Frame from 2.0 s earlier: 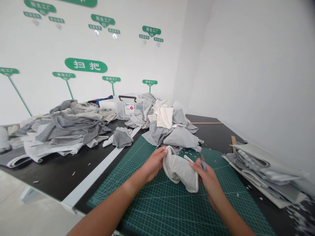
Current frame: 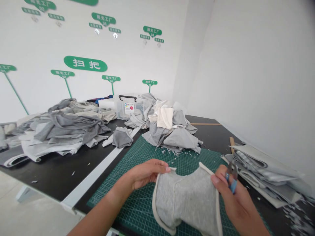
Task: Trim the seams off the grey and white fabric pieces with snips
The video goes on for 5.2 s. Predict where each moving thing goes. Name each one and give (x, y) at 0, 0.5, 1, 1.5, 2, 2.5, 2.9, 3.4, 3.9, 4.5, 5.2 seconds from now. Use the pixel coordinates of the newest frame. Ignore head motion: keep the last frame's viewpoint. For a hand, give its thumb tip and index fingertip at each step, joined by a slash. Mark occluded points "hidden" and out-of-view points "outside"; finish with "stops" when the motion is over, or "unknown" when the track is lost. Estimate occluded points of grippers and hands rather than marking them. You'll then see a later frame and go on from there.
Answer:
grey fabric piece with white trim: (187, 199) (187, 192) (209, 132) (188, 187) (188, 190) (187, 189) (186, 189) (185, 187) (185, 187) stops
blue thread snips: (232, 178) (229, 181) (232, 185) (235, 190) (188, 162) (189, 166) (187, 167) (186, 167) hidden hidden hidden
left hand: (171, 170)/(170, 173) (166, 155)/(168, 164) (175, 119)/(178, 122) (173, 171)/(172, 177) (179, 162)/(177, 169) (176, 165)/(177, 167) (177, 166)/(177, 167) (178, 164)/(177, 166) (179, 164)/(178, 167) (177, 161)/(177, 167) (179, 164)/(179, 168)

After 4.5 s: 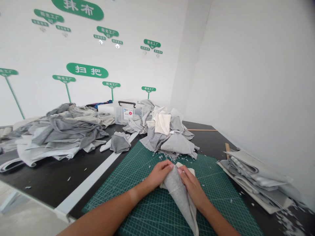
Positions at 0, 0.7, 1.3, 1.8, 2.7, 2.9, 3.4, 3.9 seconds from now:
grey fabric piece with white trim: (180, 192) (181, 194) (180, 194) (178, 188) (168, 172) (171, 174) (175, 175) (177, 179)
left hand: (173, 165)/(173, 171) (175, 169)/(176, 172) (175, 169)/(175, 174) (171, 163)/(171, 168) (155, 150)/(157, 150) (159, 154)/(162, 149) (171, 172)/(171, 171) (173, 173)/(176, 172)
right hand: (181, 170)/(179, 176) (180, 171)/(178, 177) (179, 172)/(178, 177) (182, 170)/(180, 177) (173, 179)/(177, 186) (174, 178)/(177, 183) (177, 175)/(178, 177) (178, 171)/(183, 182)

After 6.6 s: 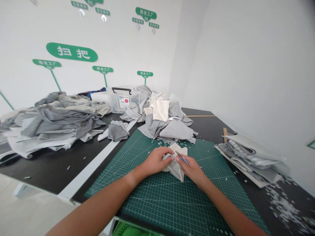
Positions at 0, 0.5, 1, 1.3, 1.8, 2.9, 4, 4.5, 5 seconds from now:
left hand: (174, 157)/(175, 155) (174, 157)/(175, 157) (174, 158)/(172, 157) (176, 159)/(176, 159) (173, 157)/(173, 158) (176, 162)/(175, 163) (174, 154)/(171, 158) stops

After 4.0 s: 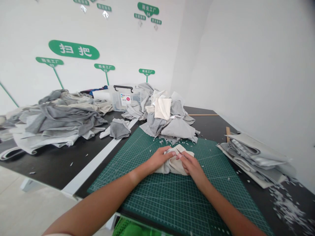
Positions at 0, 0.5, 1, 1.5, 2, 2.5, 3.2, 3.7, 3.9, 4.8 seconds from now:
left hand: (176, 153)/(172, 157) (175, 151)/(173, 156) (175, 152)/(173, 155) (175, 153)/(175, 156) (176, 154)/(175, 158) (177, 154)/(174, 159) (178, 155)/(173, 159) (179, 157)/(174, 163) (179, 158)/(175, 163) (179, 157)/(177, 161)

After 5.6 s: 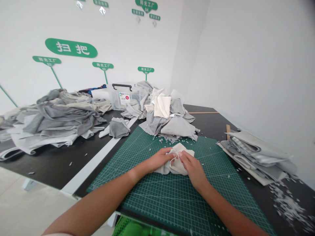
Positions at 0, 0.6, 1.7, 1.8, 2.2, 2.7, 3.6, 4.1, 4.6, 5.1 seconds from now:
grey fabric piece with white trim: (175, 162) (174, 162) (174, 162) (174, 162) (174, 162) (175, 162) (169, 153) (160, 150) (159, 142) (173, 167)
blue thread snips: (183, 157) (185, 159) hidden hidden hidden hidden (179, 151) (193, 152) (212, 139) (188, 147)
left hand: (179, 154)/(174, 159) (177, 153)/(175, 157) (178, 156)/(175, 160) (178, 156)/(175, 161) (178, 155)/(174, 160) (179, 156)/(175, 161) (169, 138)/(171, 140) (155, 121)/(159, 122) (137, 113)/(139, 117) (175, 151)/(178, 145)
right hand: (181, 153)/(182, 164) (179, 155)/(180, 162) (179, 154)/(180, 163) (180, 154)/(180, 163) (179, 154)/(181, 164) (180, 154)/(181, 163) (179, 154)/(177, 159) (186, 151)/(185, 155) (204, 140)/(206, 146) (186, 150)/(191, 156)

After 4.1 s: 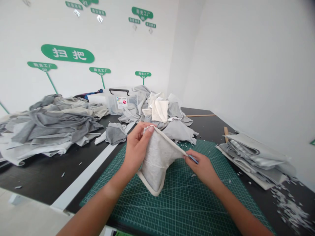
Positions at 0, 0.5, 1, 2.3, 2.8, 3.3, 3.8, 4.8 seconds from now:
grey fabric piece with white trim: (158, 157) (157, 150) (173, 175) (169, 176) stops
blue thread snips: (192, 158) (211, 144) (187, 153) (183, 160) (182, 158) (183, 158) (183, 160) (184, 164)
left hand: (153, 128)/(156, 128) (133, 121)/(136, 124) (174, 158)/(177, 151) (175, 158)/(173, 161) (172, 156)/(173, 160) (173, 162)/(173, 160) (174, 157)/(174, 160) (176, 158)/(177, 161)
right hand: (185, 157)/(184, 160) (203, 145)/(206, 152) (185, 156)/(191, 162) (180, 162)/(180, 168) (181, 161)/(181, 167) (182, 161)/(184, 168) (181, 161)/(181, 165) (179, 162)/(179, 168)

